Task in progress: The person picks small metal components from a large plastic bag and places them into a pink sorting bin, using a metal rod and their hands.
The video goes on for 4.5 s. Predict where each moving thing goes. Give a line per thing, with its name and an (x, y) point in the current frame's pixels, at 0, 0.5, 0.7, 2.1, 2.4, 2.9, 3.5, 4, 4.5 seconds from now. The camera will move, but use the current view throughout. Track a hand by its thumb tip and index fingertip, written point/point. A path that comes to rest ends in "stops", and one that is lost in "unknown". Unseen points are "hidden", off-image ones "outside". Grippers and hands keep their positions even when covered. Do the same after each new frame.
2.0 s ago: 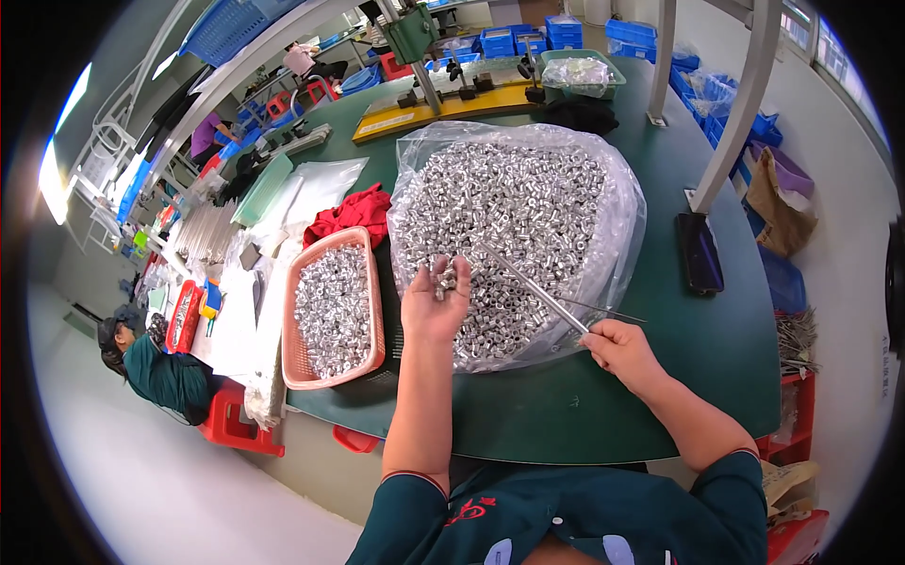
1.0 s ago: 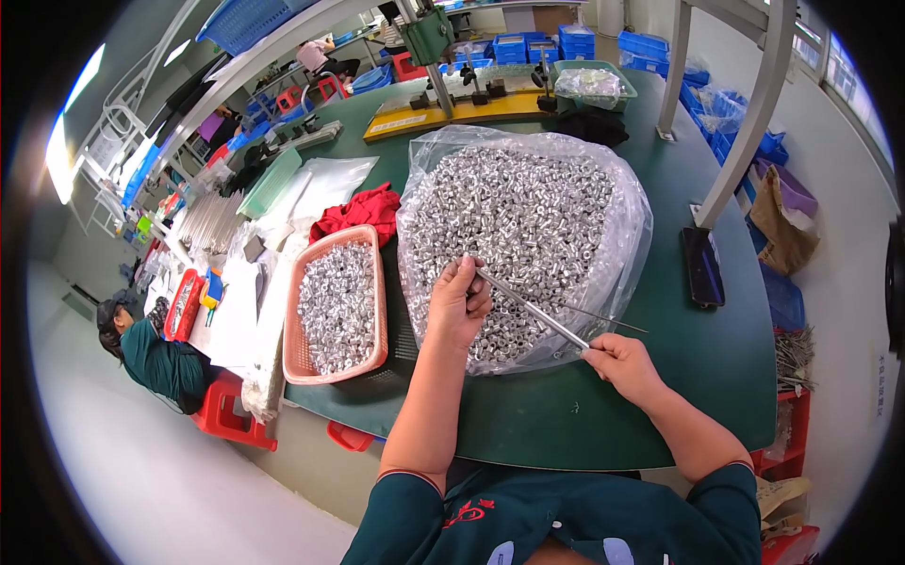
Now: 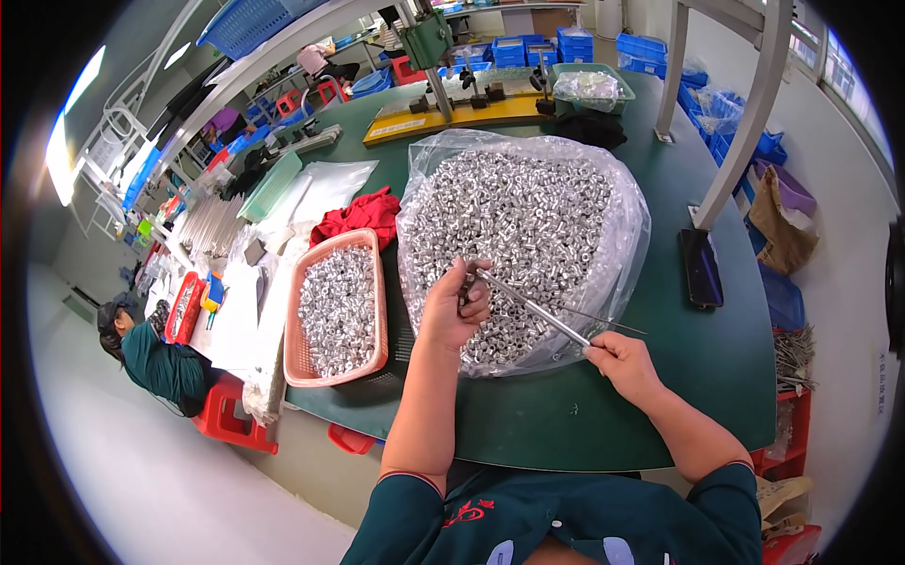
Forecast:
left hand: (455, 257)/(484, 267) (478, 264)/(485, 280) (465, 258)/(489, 271) (478, 268)/(493, 273) (470, 264)/(495, 264) (463, 266)/(487, 278) (466, 263)/(483, 274) (452, 261)/(470, 269) (466, 263)/(487, 273)

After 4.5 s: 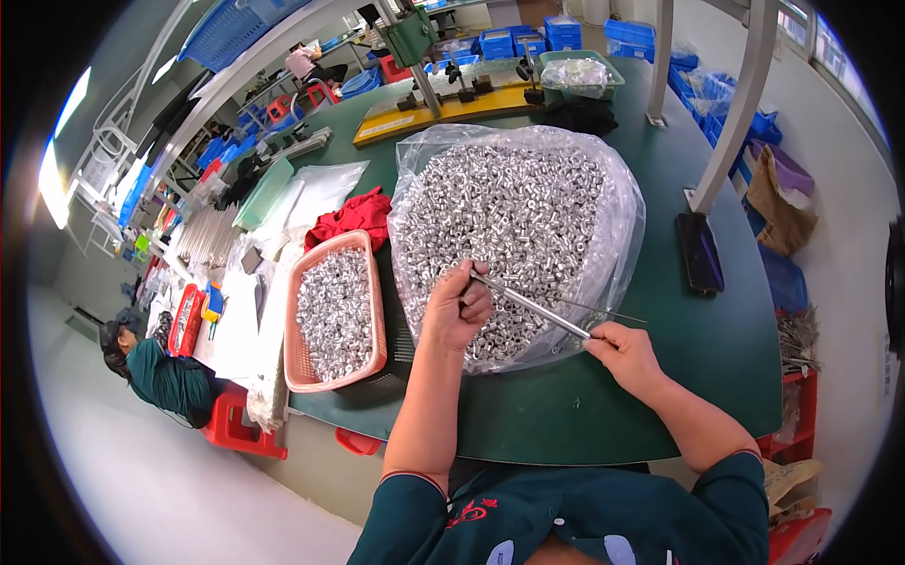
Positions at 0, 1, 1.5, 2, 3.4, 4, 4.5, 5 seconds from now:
left hand: (459, 260)/(480, 269) (455, 261)/(472, 264) (460, 260)/(501, 272) (436, 267)/(453, 265) (466, 261)/(496, 270) (448, 259)/(460, 263) (458, 259)/(468, 263) (460, 258)/(483, 264)

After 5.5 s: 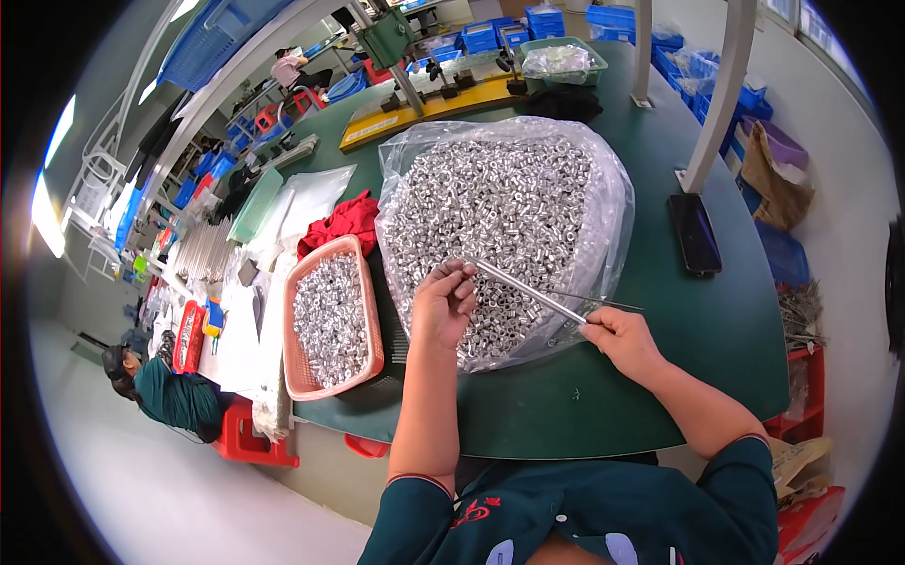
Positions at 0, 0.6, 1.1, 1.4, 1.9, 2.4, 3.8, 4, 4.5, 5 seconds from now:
long metal rod: (530, 291) (524, 299) (521, 302) (523, 298) (524, 302) (525, 288) (525, 298) (525, 296) (520, 307) (517, 305)
left hand: (455, 267)/(457, 260) (446, 262)/(458, 261) (443, 263)/(456, 257) (448, 259)/(469, 261) (447, 262)/(470, 268) (452, 257)/(477, 258) (448, 254)/(504, 267) (416, 254)/(470, 253) (420, 255)/(449, 242) (445, 265)/(440, 241)
right hand: (585, 331)/(589, 329) (583, 333)/(587, 330) (582, 336)/(586, 331) (584, 335)/(587, 330) (583, 337)/(587, 335) (584, 332)/(589, 336) (579, 343)/(584, 326) stops

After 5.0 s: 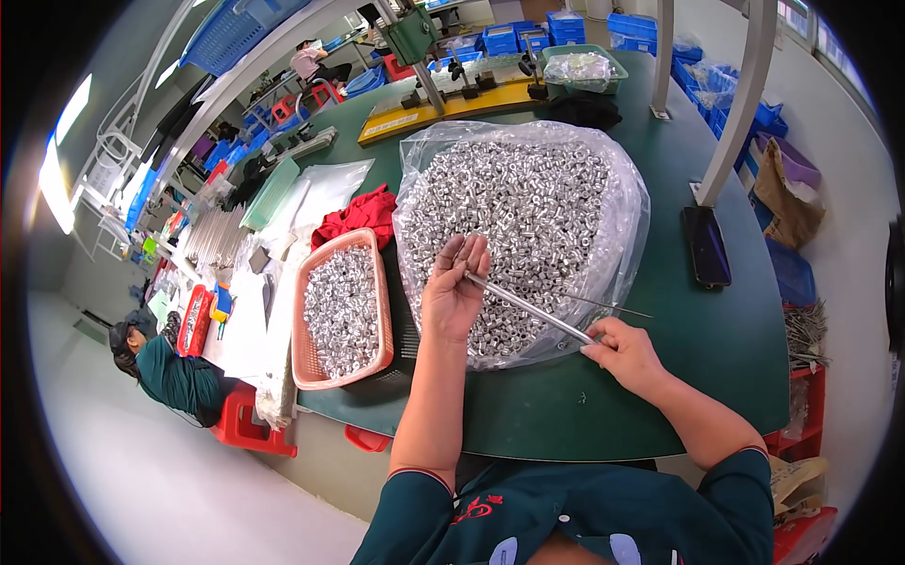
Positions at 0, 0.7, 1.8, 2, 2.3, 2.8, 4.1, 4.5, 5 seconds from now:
long metal rod: (530, 307) (532, 307) (539, 290) (515, 275) (417, 275) (435, 318) (524, 312) stops
handful of small metal components: hidden hidden hidden hidden hidden hidden hidden (498, 243) (448, 260)
left hand: (462, 262)/(458, 238) (462, 257)/(461, 236) (478, 252)/(516, 250) (486, 266)/(525, 259) (486, 299)/(509, 300) (362, 288)/(394, 276) (531, 244)/(511, 224) (520, 245)/(504, 232) (431, 229)/(449, 230)
right hand: (588, 351)/(592, 338) (587, 350)/(593, 338) (590, 337)/(589, 321) (571, 317)/(566, 296) (480, 282)/(475, 275) (509, 335)/(504, 314) (579, 359)/(575, 365) stops

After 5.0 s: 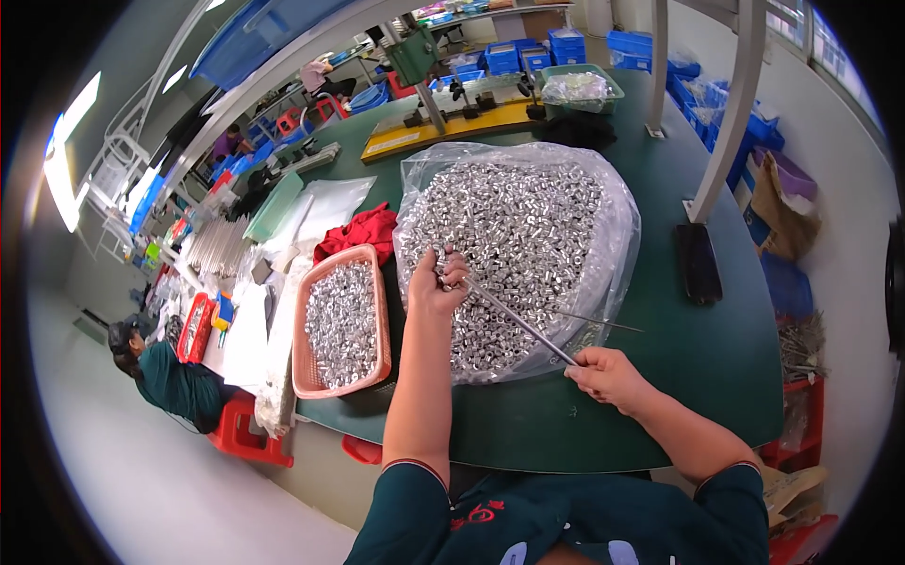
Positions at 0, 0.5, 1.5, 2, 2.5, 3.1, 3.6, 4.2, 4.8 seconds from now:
handful of small metal components: (445, 277) (458, 286) (467, 291) (459, 277) (467, 287) (464, 285) (471, 285) stops
left hand: (430, 246)/(447, 248) (438, 258)/(461, 261) (454, 258)/(467, 261) (461, 259)/(469, 262) (451, 258)/(463, 260) (449, 258)/(460, 261) (456, 259)/(467, 262) stops
right hand: (572, 370)/(571, 375) (571, 349)/(567, 355) (581, 356)/(577, 360) (592, 348)/(595, 339) (579, 357)/(578, 356) (574, 363)/(568, 368) (576, 359)/(569, 369) stops

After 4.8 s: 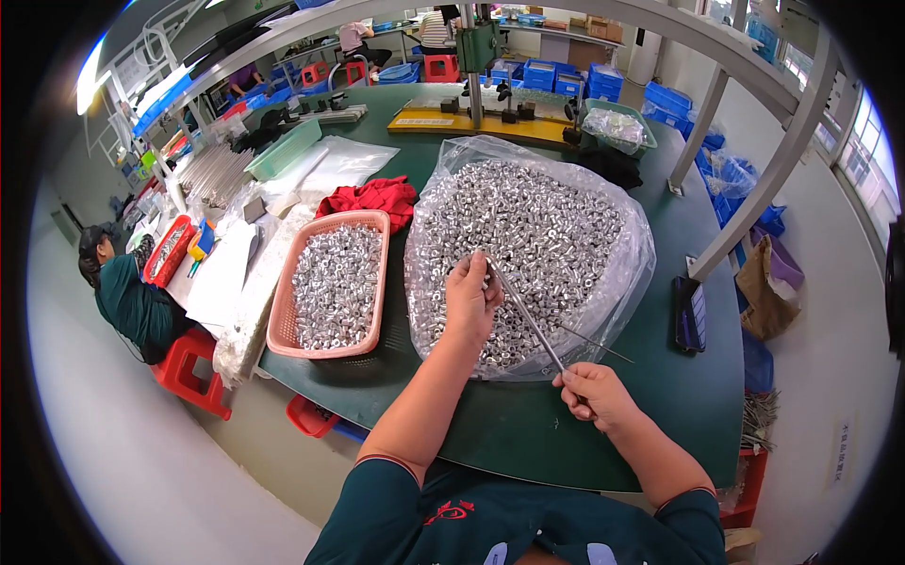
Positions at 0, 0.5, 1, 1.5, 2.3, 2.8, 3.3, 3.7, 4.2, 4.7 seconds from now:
long metal rod: (526, 315) (530, 316) (548, 318) (542, 315) (541, 320) (543, 314) (559, 327) (539, 324) (547, 320) (549, 304)
handful of small metal components: (486, 281) (485, 281) (514, 294) (483, 291) (490, 304) (471, 295) (482, 318) (481, 307) (492, 307) (454, 279)
left hand: (477, 251)/(489, 259) (481, 252)/(491, 261) (512, 263)/(524, 275) (470, 252)/(500, 268) (498, 261)/(522, 293) (481, 266)/(497, 276) (504, 296)/(513, 307) (491, 264)/(513, 292) (508, 274)/(528, 288) (438, 254)/(456, 256)
right hand: (570, 370)/(561, 381) (568, 369)/(564, 377) (576, 363)/(568, 373) (574, 364)/(568, 370) (579, 360)/(578, 361) (593, 356)/(592, 355) (613, 348)/(616, 337) (593, 361)/(593, 356) (580, 361)/(577, 364) (584, 356)/(579, 360)

